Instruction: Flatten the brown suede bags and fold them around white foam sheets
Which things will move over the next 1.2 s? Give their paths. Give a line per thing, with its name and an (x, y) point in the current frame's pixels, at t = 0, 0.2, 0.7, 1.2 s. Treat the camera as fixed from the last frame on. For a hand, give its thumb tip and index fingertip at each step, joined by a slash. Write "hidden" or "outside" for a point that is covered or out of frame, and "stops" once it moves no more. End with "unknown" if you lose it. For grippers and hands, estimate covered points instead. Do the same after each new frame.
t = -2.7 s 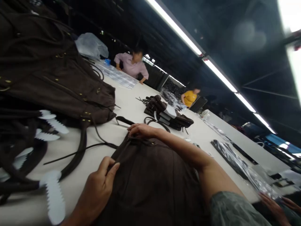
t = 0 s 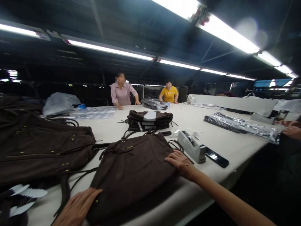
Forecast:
left hand: (100, 215)/(101, 190) (110, 212)/(111, 187) (110, 204)/(104, 186) (113, 177)/(107, 176)
right hand: (172, 166)/(164, 161) (174, 169)/(166, 163) (172, 184)/(168, 166) (167, 166)/(167, 159)

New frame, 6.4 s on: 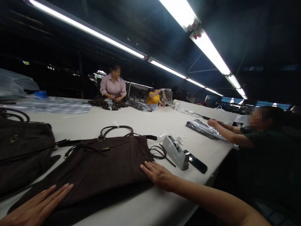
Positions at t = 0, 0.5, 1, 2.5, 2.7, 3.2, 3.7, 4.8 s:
brown suede handbag: (103, 173) (102, 177) (107, 176) (104, 179) (106, 176) (102, 182) (100, 180) (107, 179)
right hand: (152, 176)/(142, 168) (157, 181)/(143, 182) (160, 181)/(145, 179) (151, 194)/(140, 184) (151, 194)/(142, 183) (144, 174)/(145, 159) (152, 174)/(153, 160) (143, 148)/(148, 141)

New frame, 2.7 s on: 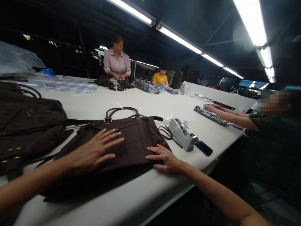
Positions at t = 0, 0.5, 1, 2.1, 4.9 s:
left hand: (112, 158)/(122, 146) (116, 175)/(126, 159) (121, 178)/(132, 168) (122, 177)/(132, 165) (118, 177)/(134, 166)
right hand: (154, 168)/(146, 158) (148, 151)/(150, 138) (156, 151)/(157, 139) (148, 128)/(154, 122) (184, 148)/(175, 153)

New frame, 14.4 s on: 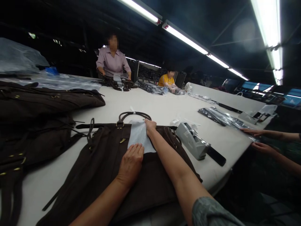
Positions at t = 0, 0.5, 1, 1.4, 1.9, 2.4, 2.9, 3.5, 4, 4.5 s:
brown suede handbag: (127, 173) (130, 170) (126, 165) (128, 166) (127, 170) (124, 171) (127, 174) (122, 172) (126, 170) (120, 171)
white foam sheet strip: (140, 138) (137, 141) (139, 156) (138, 167) (134, 173) (134, 168) stops
left hand: (135, 153)/(144, 147) (131, 154)/(139, 151) (132, 174)/(143, 168) (136, 179)/(141, 173) (127, 185)/(125, 188) (129, 170)/(133, 172) (133, 165)/(129, 165) (133, 157)/(129, 158) (135, 153)/(134, 155) (133, 151)/(129, 150)
right hand: (145, 119)/(145, 122) (145, 125)/(148, 125) (155, 135)/(152, 132) outside (138, 174)/(145, 183) (139, 167)/(144, 173) (144, 170)/(150, 167) (149, 161)/(149, 163) (151, 175)/(150, 174) (132, 171)/(134, 155)

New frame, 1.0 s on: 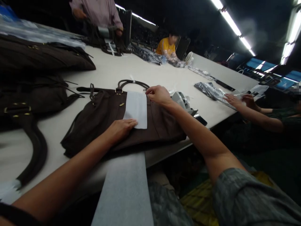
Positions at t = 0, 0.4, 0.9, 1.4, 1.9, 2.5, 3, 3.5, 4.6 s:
brown suede handbag: (125, 122) (127, 122) (126, 124) (124, 123) (126, 128) (122, 127) (125, 126) (120, 126) hidden
white foam sheet strip: (135, 116) (135, 121) (132, 126) (132, 124) (134, 126) (133, 125) (133, 126) (133, 127) hidden
left hand: (131, 128)/(139, 126) (134, 130)/(138, 128) (127, 133)/(125, 136) (128, 121)/(131, 126) (131, 122)/(128, 123) (130, 116)/(127, 118) (133, 114)/(131, 116) (131, 113)/(127, 112) unknown
right hand: (150, 100)/(147, 97) (139, 186)/(126, 188) (135, 126)/(141, 133) (136, 124)/(141, 129) (140, 126)/(146, 124) (145, 121)/(144, 123) (146, 130)/(145, 129) (130, 126)/(132, 116) (192, 106)/(191, 110)

